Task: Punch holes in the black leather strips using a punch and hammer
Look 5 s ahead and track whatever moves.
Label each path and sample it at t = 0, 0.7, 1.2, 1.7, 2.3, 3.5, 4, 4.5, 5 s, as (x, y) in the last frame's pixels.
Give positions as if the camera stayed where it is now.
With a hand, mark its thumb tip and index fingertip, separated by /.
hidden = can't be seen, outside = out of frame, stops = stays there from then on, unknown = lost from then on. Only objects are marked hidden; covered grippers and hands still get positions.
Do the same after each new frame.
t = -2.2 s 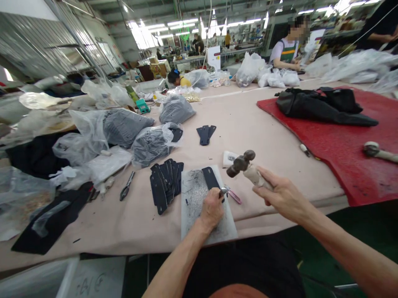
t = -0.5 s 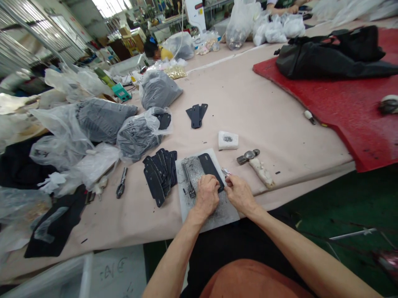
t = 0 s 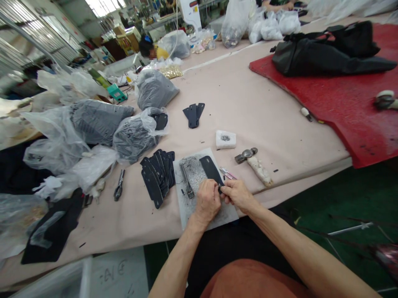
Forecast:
black leather strip: (211, 171) (212, 173) (211, 171) (195, 179) (204, 180) (213, 167) (193, 119) stops
pink thread snips: (228, 175) (228, 175) (228, 175) (228, 175) (228, 175) (228, 175) (228, 175) (227, 178) (200, 161)
left hand: (213, 186)/(217, 188) (169, 235)/(171, 234) (158, 256)/(161, 258) unknown
right hand: (221, 190)/(224, 194) (223, 190)/(225, 195) (220, 190)/(222, 193) (218, 202)/(211, 198) (223, 195)/(225, 196) (203, 161)/(207, 164) (191, 131)/(193, 133) (231, 180)/(231, 177) (195, 171)/(204, 173)

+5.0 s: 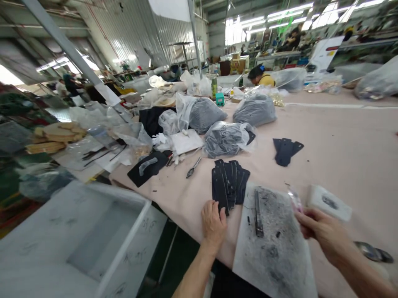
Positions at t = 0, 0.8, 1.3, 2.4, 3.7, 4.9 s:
steel hole punch: (258, 214) (258, 214) (258, 214) (262, 199) (283, 202) (299, 215)
black leather strip: (219, 189) (217, 183) (299, 237) (288, 246) (299, 236) (299, 254)
pink thread snips: (297, 204) (204, 173) stops
left hand: (220, 209)/(218, 203) (212, 204)/(213, 198) (292, 260)/(305, 254) (261, 210)/(256, 214) (293, 214)/(291, 212) (306, 223)/(306, 222)
right hand: (292, 211)/(297, 220) (260, 207)/(259, 210) (304, 239)/(309, 248) (313, 232)/(305, 222) (312, 235)/(311, 227) (309, 249)/(305, 237)

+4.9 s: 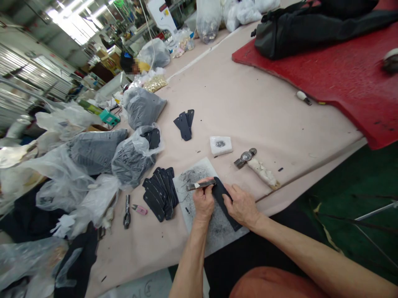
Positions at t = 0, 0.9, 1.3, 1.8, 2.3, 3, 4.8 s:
ball-peen hammer with white wrapped handle: (256, 166) (256, 166) (254, 166) (253, 166) (255, 171) (255, 171) (203, 178)
steel hole punch: (200, 185) (206, 180) (209, 178) (206, 180) (207, 180) (207, 180) (212, 178)
right hand: (226, 195)/(223, 187) (240, 184)/(240, 176) (262, 181)/(264, 172) (257, 181)/(256, 172) (230, 206)/(228, 193) (227, 206)/(227, 193) (225, 194)/(200, 169)

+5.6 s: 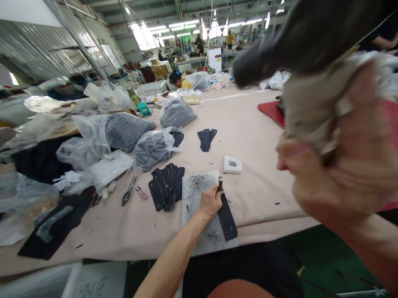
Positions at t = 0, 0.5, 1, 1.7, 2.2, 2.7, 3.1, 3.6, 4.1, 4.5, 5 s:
ball-peen hammer with white wrapped handle: (314, 103) (254, 182) (255, 188) stops
steel hole punch: (220, 184) (219, 183) (211, 179) (200, 188) (204, 190) stops
black leather strip: (227, 218) (227, 218) (227, 212) (224, 196) (219, 210) (223, 221) (228, 226) (229, 235) (226, 221) (224, 202) (221, 200)
left hand: (219, 192)/(221, 193) (219, 191)/(221, 193) (214, 185)/(215, 186) (208, 194)/(208, 197) (209, 187)/(211, 189) (214, 195)/(215, 191) (220, 201)/(224, 199) (206, 190)/(208, 192) (160, 228)/(160, 225) (145, 254)/(143, 256) unknown
right hand: (278, 156)/(335, 92) (260, 190)/(258, 179) (225, 207)/(227, 208) (224, 193)/(229, 197) (220, 205)/(221, 203) (225, 206)/(226, 198) (225, 208)/(227, 202) (225, 214)/(228, 213) (225, 205)/(227, 205) (223, 190)/(225, 190) (221, 187)/(224, 190)

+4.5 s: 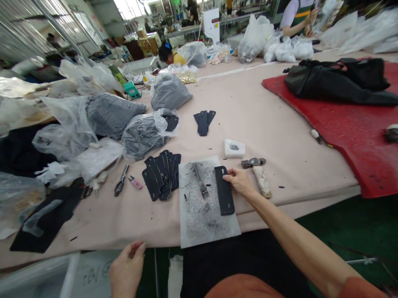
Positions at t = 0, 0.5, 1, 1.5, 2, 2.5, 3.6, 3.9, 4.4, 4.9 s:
steel hole punch: (201, 181) (201, 181) (201, 181) (201, 181) (201, 181) (203, 179) (213, 185) (214, 184) (216, 184) (214, 182)
black leather strip: (225, 190) (222, 188) (220, 185) (221, 182) (218, 176) (217, 178) (219, 175) stops
right hand: (223, 177)/(225, 177) (221, 173)/(224, 176) (220, 171)/(222, 174) (230, 204)/(227, 190) (228, 192)/(225, 184) stops

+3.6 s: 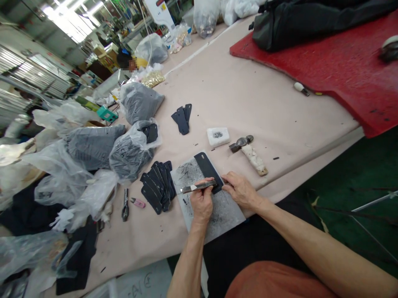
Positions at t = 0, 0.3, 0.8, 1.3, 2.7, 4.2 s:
steel hole punch: (197, 187) (198, 186) (200, 185) (198, 183) (201, 184) (207, 180)

